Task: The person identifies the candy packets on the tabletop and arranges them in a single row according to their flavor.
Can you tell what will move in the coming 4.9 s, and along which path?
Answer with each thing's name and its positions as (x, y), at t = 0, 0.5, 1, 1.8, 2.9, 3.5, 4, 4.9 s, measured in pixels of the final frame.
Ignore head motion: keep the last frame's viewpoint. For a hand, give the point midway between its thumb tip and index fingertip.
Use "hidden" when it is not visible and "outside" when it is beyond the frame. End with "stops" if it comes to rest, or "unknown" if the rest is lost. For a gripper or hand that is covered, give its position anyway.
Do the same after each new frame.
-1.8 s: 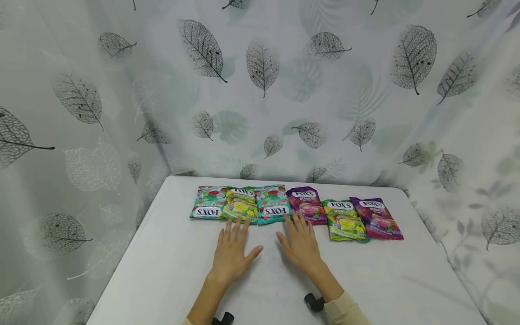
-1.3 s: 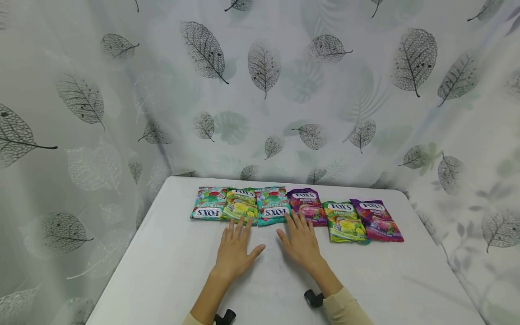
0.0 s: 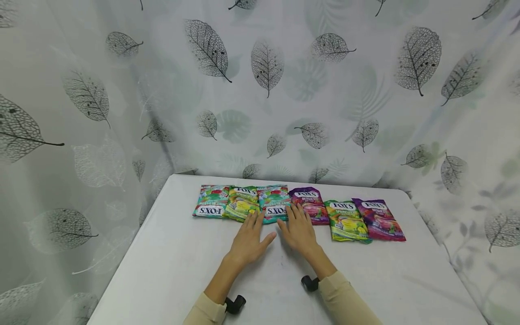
teal Fox's candy packet: (275, 204) (275, 204) (275, 204) (275, 204) (273, 203) (273, 202) (270, 201) (259, 202)
left hand: (271, 222) (272, 220) (271, 218) (272, 214) (272, 213) (270, 210) (265, 209) (252, 210)
right hand: (284, 213) (285, 210) (287, 205) (289, 202) (289, 202) (288, 200) (286, 200) (276, 201)

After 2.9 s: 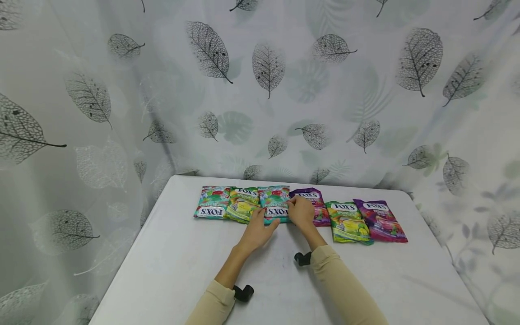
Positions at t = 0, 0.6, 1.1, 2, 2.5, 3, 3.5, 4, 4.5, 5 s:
teal Fox's candy packet: (275, 204) (274, 203) (271, 202) (260, 203) (252, 206) (244, 211) (237, 216) (227, 220) (217, 224) (208, 230)
left hand: (273, 214) (271, 211) (266, 210) (254, 211) (244, 214) (235, 218) (226, 222) (216, 226) (202, 229) (192, 234)
right hand: (290, 203) (289, 201) (287, 201) (277, 202) (270, 205) (263, 210) (255, 214) (245, 218) (234, 222) (225, 228)

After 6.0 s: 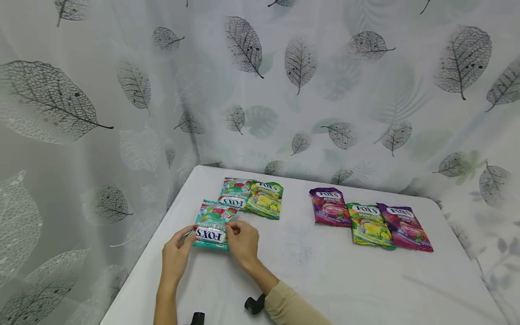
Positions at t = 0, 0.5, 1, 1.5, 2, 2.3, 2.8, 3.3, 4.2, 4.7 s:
green and yellow Fox's candy packet: (265, 200) (265, 200) (265, 200) (265, 200) (265, 200) (265, 200) (265, 200) (265, 200) (277, 195) (280, 194)
left hand: (196, 229) (189, 233) (188, 233) (189, 235) (187, 234) (189, 226) (201, 212) (217, 198) (226, 195) (225, 195)
right hand: (228, 226) (222, 230) (220, 232) (219, 233) (226, 226) (230, 214) (235, 203) (238, 200) (246, 201) (250, 200)

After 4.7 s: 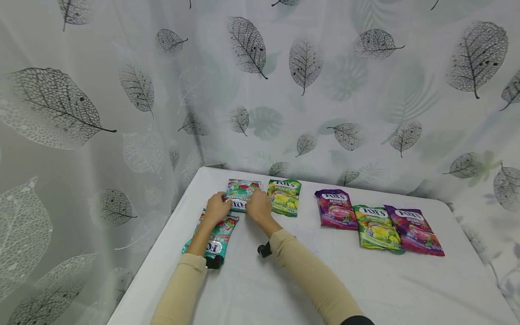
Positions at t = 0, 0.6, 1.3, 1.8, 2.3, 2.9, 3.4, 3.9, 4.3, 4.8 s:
teal Fox's candy packet: (241, 196) (243, 197) (242, 195) (241, 193) (239, 195) (240, 199) (242, 201) (244, 206) (247, 212) (247, 220)
left hand: (230, 196) (230, 195) (230, 192) (229, 191) (226, 192) (226, 195) (226, 198) (229, 204) (230, 209) (231, 215)
right hand: (255, 202) (258, 202) (257, 196) (256, 194) (254, 195) (254, 198) (255, 202) (257, 208) (261, 214) (262, 221)

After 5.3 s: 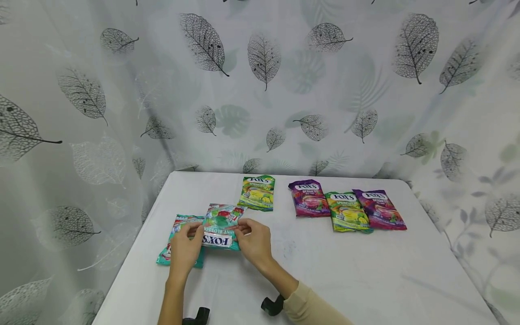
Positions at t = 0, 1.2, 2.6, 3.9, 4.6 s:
teal Fox's candy packet: (222, 227) (224, 239) (225, 244) stops
left hand: (204, 225) (207, 238) (209, 244) (211, 233) (229, 212)
right hand: (237, 226) (240, 239) (243, 244) (250, 237) (265, 210)

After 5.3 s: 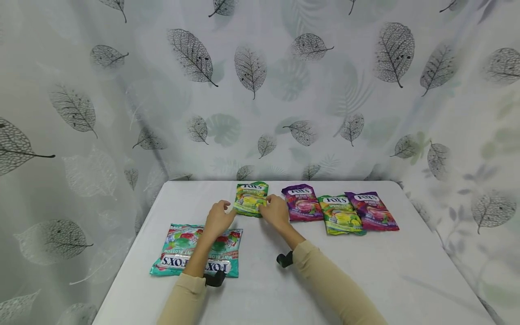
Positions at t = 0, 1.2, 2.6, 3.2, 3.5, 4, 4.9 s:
left hand: (234, 208) (239, 198) (240, 195) (241, 194) (240, 195) (240, 195) (241, 203)
right hand: (266, 202) (266, 200) (265, 194) (265, 192) (265, 192) (266, 193) (267, 198)

